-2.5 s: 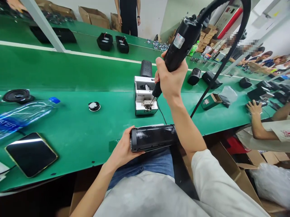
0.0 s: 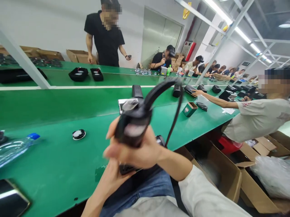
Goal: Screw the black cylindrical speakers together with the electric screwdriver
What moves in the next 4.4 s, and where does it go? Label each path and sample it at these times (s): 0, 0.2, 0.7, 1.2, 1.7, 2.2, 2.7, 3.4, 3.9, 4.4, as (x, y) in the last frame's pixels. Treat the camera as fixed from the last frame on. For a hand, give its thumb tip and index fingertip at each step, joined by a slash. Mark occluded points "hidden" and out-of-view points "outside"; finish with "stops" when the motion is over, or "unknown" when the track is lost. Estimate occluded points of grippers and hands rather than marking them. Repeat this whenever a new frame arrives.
black electric screwdriver: (132, 128) (162, 80) (142, 80) (153, 84) (151, 137) (160, 135) (165, 142) (165, 84) (146, 82) (177, 125)
left hand: (141, 161)/(129, 136) (132, 168)/(118, 142) (133, 165)/(119, 142) (133, 167)/(119, 142) (135, 169)/(120, 142) (133, 168)/(118, 143) (132, 169)/(118, 143) (133, 167)/(121, 142) stops
right hand: (84, 174)/(107, 138) (137, 83)/(147, 84) (126, 84)/(134, 85) (136, 87)/(144, 88) (145, 118)/(160, 120) (139, 146)/(144, 139) (138, 157)/(144, 149) (144, 84)/(153, 89) (129, 84)/(136, 88) (165, 113)/(179, 103)

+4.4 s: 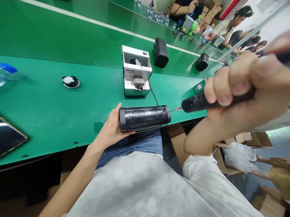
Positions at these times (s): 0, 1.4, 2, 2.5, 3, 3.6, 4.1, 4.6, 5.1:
black electric screwdriver: (236, 90) (230, 90) outside outside outside (256, 88) outside outside (238, 52)
right hand: (229, 60)/(267, 44) (186, 108)/(192, 94) outside/(160, 12) outside/(149, 3) (141, 18)/(154, 22) (271, 62)/outside outside outside/(156, 12) (224, 36)/(244, 28)

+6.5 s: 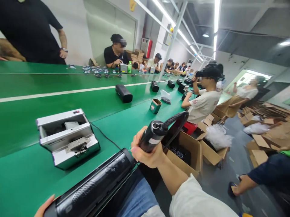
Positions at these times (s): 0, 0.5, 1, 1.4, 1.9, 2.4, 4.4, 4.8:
black electric screwdriver: (151, 137) (177, 121) (131, 128) (127, 134) (128, 132) (79, 118) (78, 111) (78, 113)
small round metal screw holder: outside outside outside outside outside hidden (52, 117) (52, 118)
right hand: (123, 157)/(136, 149) (168, 124)/(162, 115) (130, 117)/(124, 120) (125, 125)/(123, 127) (126, 122)/(123, 125) (54, 144)/(65, 121) (47, 125)/(67, 113) (53, 120)/(67, 115)

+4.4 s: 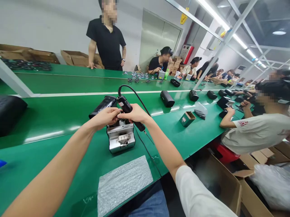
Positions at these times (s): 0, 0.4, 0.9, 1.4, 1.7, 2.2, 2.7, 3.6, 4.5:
black electric screwdriver: (130, 113) (130, 115) (137, 112) (133, 113) (134, 113) (136, 114) (134, 114) (134, 115) (137, 116)
small round metal screw holder: (117, 116) (117, 116) (127, 117) (121, 114) (124, 111) (127, 111) (121, 113) (122, 112) (128, 112)
left hand: (126, 111)/(118, 116) (124, 114)/(115, 121) (117, 126)/(113, 126) (125, 113)/(121, 113) (124, 110)/(120, 112) (118, 121)/(116, 122) (124, 118)/(120, 117) (126, 116)/(121, 118) (118, 122)/(117, 122)
right hand: (114, 120)/(124, 114) (117, 117)/(124, 115) (120, 109)/(130, 111) (114, 107)/(124, 112) (121, 104)/(123, 110) (124, 105)/(125, 110) (117, 107)/(124, 112) (120, 107)/(124, 113) (126, 107)/(127, 113)

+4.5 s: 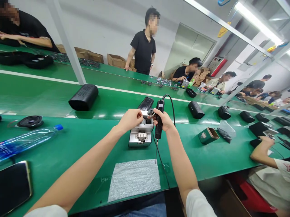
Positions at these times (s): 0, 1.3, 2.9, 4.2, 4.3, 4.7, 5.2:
black electric screwdriver: (159, 119) (158, 121) hidden (160, 123) (159, 123) (164, 124) (179, 139)
small round metal screw holder: (151, 113) (149, 115) (148, 116) (150, 117) (149, 118) (142, 116) (98, 135)
left hand: (142, 119)/(141, 120) (147, 119)/(148, 119) (148, 115)/(147, 116) (151, 114)/(147, 115) (152, 115)/(148, 115) (146, 120)/(145, 116) (106, 139)/(104, 135)

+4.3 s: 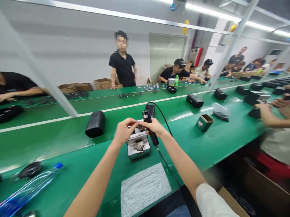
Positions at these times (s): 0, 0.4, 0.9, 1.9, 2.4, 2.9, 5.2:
black electric screwdriver: (150, 128) (155, 127) (168, 136) (174, 135) (172, 134) (170, 132) (145, 127)
black cylindrical speaker: (96, 124) (96, 124) (96, 124) (98, 126) (146, 182) (145, 192) (146, 191)
small round metal screw holder: (140, 127) (133, 128) (97, 160) (79, 180) stops
left hand: (139, 123)/(137, 125) (137, 129)/(136, 126) (104, 161)/(102, 158) (101, 132)/(94, 137) (135, 203)/(138, 173) (137, 213)/(124, 174) outside/(130, 176)
right hand: (138, 122)/(139, 124) (143, 121)/(145, 125) (163, 127)/(160, 129) (172, 123)/(171, 126) unknown

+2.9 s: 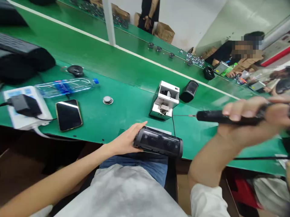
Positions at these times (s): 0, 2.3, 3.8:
black electric screwdriver: (236, 116) (204, 93) (166, 97)
black cylindrical speaker: (159, 142) (159, 142) (153, 140)
left hand: (142, 148)/(146, 120) (145, 156)/(147, 124) (144, 157)/(146, 127)
right hand: (283, 95)/(281, 105) (204, 79)/(216, 81) (144, 98)/(151, 100)

